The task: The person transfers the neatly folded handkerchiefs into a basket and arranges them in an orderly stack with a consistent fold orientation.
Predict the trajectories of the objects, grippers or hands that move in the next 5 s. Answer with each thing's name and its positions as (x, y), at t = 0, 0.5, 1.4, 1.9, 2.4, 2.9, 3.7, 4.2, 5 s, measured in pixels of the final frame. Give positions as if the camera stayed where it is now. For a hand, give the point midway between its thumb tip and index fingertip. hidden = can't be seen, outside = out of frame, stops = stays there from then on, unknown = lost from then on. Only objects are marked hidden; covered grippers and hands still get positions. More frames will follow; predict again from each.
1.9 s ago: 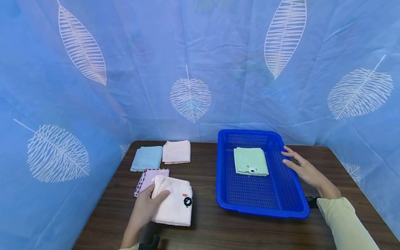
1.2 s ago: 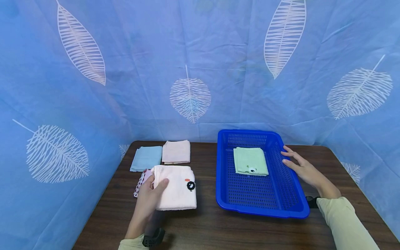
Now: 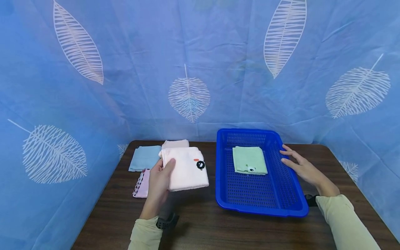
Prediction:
pale pink handkerchief with black emblem: (184, 168) (189, 161) (201, 151) (211, 146) (217, 144) (225, 142) (239, 140) (242, 142) (248, 141)
left hand: (177, 156) (184, 150) (194, 140) (204, 135) (211, 134) (219, 132) (231, 128) (235, 132) (240, 131)

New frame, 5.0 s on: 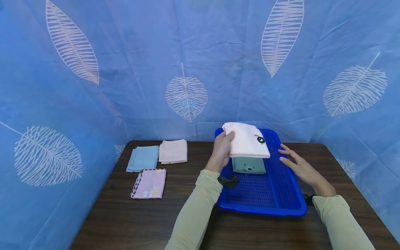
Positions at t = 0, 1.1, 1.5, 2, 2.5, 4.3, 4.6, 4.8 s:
pale pink handkerchief with black emblem: (246, 140) (251, 142) (251, 146) (252, 151) (251, 153) (249, 158) stops
left hand: (238, 130) (245, 131) (246, 135) (248, 138) (246, 141) (240, 147) stops

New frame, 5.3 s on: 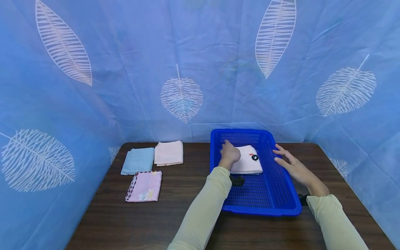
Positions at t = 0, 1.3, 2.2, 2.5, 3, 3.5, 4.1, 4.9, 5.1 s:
left hand: (234, 144) (255, 141) (248, 132) unknown

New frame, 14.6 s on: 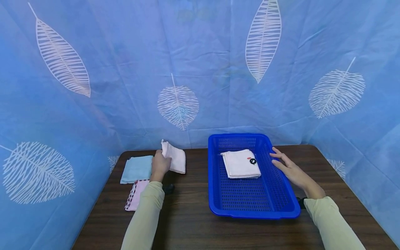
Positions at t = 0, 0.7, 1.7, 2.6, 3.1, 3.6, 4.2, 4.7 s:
plain pale pink handkerchief: (174, 157) (176, 153) (180, 148) (186, 142) (190, 141) (194, 140) (203, 138) (212, 139)
left hand: (171, 155) (172, 152) (177, 147) (183, 141) (187, 139) (192, 137) (199, 135) (208, 136)

